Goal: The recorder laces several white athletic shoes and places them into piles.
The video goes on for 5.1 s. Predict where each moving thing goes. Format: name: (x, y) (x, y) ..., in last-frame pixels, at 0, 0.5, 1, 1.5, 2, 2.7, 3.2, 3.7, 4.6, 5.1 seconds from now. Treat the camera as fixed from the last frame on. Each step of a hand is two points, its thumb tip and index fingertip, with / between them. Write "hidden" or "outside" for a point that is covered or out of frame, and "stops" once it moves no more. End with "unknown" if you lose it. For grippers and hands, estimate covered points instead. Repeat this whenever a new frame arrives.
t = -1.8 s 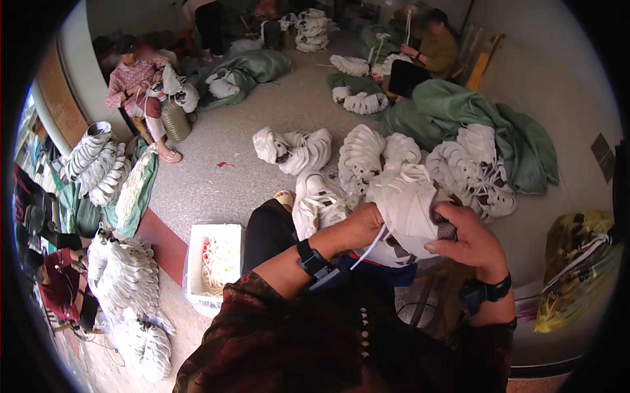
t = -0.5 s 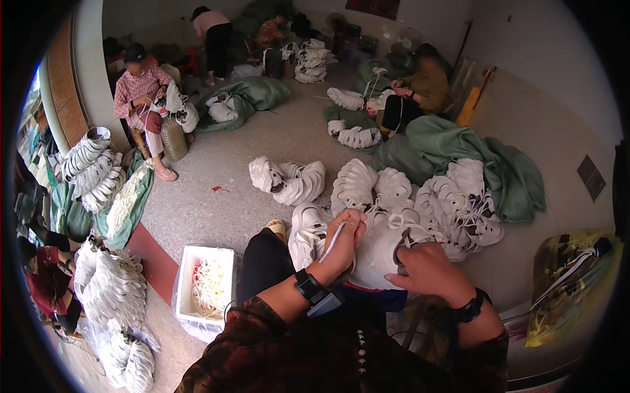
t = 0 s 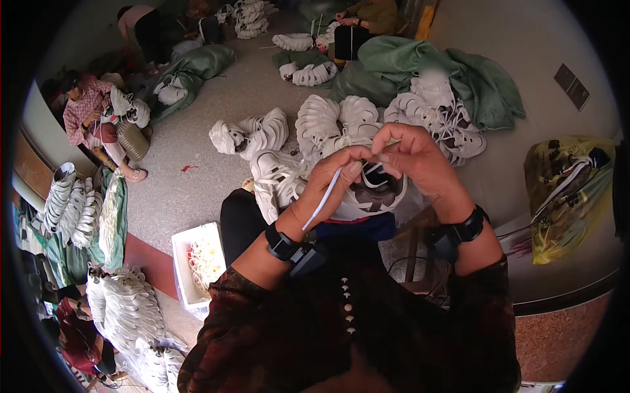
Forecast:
pale blue shoelace: (333, 185) (321, 128) (273, 160) (279, 202) (320, 236) (321, 220) (320, 197) (336, 230) (296, 197) (294, 207)
left hand: (362, 163)/(370, 161) (305, 147)/(319, 163) (271, 172)/(292, 186) (246, 217)/(244, 213) (304, 179)/(314, 165) (311, 192)/(315, 188) (282, 164)/(287, 185) (289, 139)/(292, 147) (285, 181)/(289, 199) (283, 180)/(281, 200)
right hand: (382, 160)/(380, 155) (329, 171)/(334, 152) (302, 197)/(307, 179) (305, 191)/(319, 188) (314, 191)/(314, 187) (324, 191)/(328, 189) (312, 182)/(314, 178) (308, 228)/(331, 230) (309, 185)/(303, 181) (329, 211)/(327, 208)

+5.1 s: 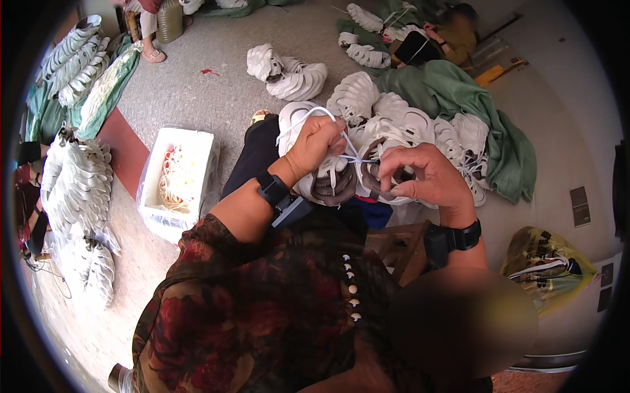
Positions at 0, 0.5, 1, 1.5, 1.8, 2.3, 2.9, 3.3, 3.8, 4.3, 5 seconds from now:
stack of laced white shoe uppers: (389, 147) (389, 147) (389, 147) (389, 147) (389, 147) (389, 147) (389, 147) (389, 147) (389, 147) (381, 162) (391, 137)
stack of laced white shoe uppers: (317, 165) (317, 165) (317, 165) (317, 165) (317, 165) (317, 165) (317, 165) (317, 165) (340, 152) (330, 148) (411, 81)
pale blue shoelace: (352, 155) (347, 145) (360, 146) (352, 173) (353, 170) (355, 169) (352, 169) (353, 165) (361, 158) (340, 162) (389, 137)
left hand: (341, 125)/(326, 143) (342, 127)/(326, 145) (349, 160)/(371, 147) (352, 159)/(355, 150) (357, 156)/(358, 148) (356, 145)/(363, 138) (355, 134)/(356, 130) (349, 134)/(349, 132) (311, 124)/(302, 109) (300, 114)/(297, 116) (387, 23)/(381, 20)
right hand: (389, 177)/(387, 173) (354, 151)/(358, 148) (361, 160)/(359, 157) (362, 162)/(361, 161) (367, 157)/(365, 154) (373, 151)/(371, 143) (366, 156)/(371, 157) (357, 175)/(365, 177) (430, 166)/(432, 167) (411, 181)/(384, 172) (409, 152)/(399, 136)

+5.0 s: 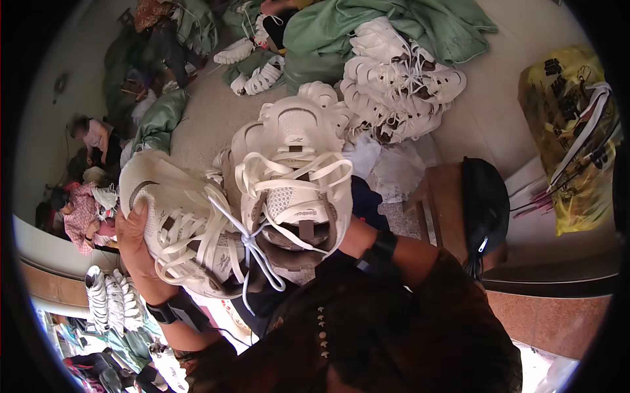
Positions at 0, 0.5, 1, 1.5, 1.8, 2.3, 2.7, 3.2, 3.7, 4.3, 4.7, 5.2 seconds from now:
stack of laced white shoe uppers: (293, 177) (312, 71) (328, 90) (329, 93) (335, 95) stops
stack of laced white shoe uppers: (182, 224) (237, 84) (290, 104) (287, 118) stops
pale blue shoelace: (248, 239) (279, 98) hidden hidden hidden hidden hidden hidden hidden hidden hidden hidden
bundle of unlaced white shoe uppers: (229, 166) (229, 166) (229, 166) (229, 166) (229, 166) (229, 172) (229, 174) (238, 182) (249, 176) (249, 176) (255, 183) (252, 185)
left hand: (137, 203)/(143, 185) (218, 84)/(217, 80) (291, 121)/(289, 118) (279, 145)/(273, 142) (236, 182)/(232, 176) (236, 186)/(234, 183) (225, 171)/(219, 180) (205, 187)/(204, 195) (239, 200)/(236, 199) (247, 176)/(243, 179) (266, 190)/(260, 193) (254, 194)/(259, 190)
right hand: (316, 174)/(291, 176) (337, 90)/(330, 86) (338, 128)/(345, 117) (348, 118)/(356, 116) (337, 145)/(338, 144) (317, 181)/(317, 176) (306, 181)/(309, 177) (279, 158)/(272, 174) (277, 231)/(280, 227) stops

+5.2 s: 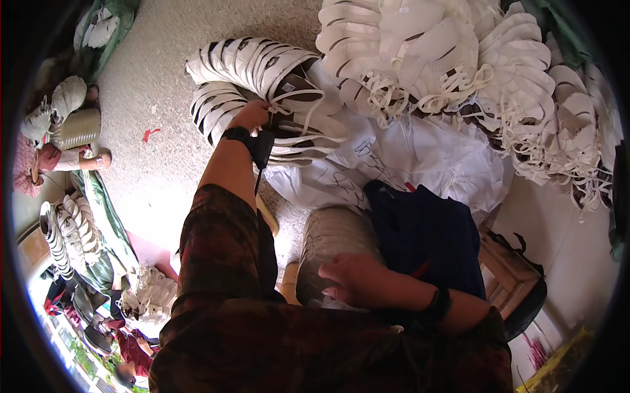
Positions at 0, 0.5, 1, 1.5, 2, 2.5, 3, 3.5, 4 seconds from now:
bundle of unlaced white shoe uppers: (264, 96) (262, 136) (342, 169) (326, 154) (318, 151) (317, 160) stops
white shoelace: (293, 103) (250, 118) (379, 182) (369, 164) (361, 162) (366, 159) (408, 132) (361, 156) (368, 157)
left hand: (264, 118)/(273, 108) (222, 128)/(242, 116) (349, 226)/(354, 209) (361, 302)/(365, 292) (354, 300)/(355, 291) (360, 297)/(359, 291) (367, 292)/(368, 286) (360, 294)/(361, 286) (368, 294)/(366, 290)
right hand: (329, 293)/(326, 276) (323, 286)/(324, 272) (348, 281)/(351, 269) (369, 165)/(375, 157) (367, 170)/(368, 165) (355, 142)/(362, 155) (443, 121)/(444, 126) (358, 162)/(363, 158) (355, 160)/(357, 158)

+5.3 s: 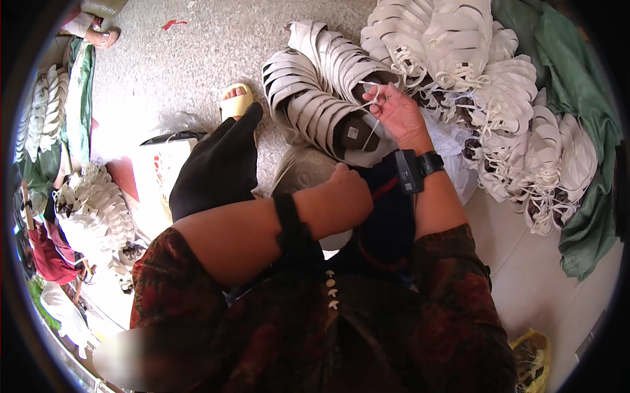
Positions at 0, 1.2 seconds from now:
right hand: (388, 87)/(379, 91) (374, 117)/(373, 109)

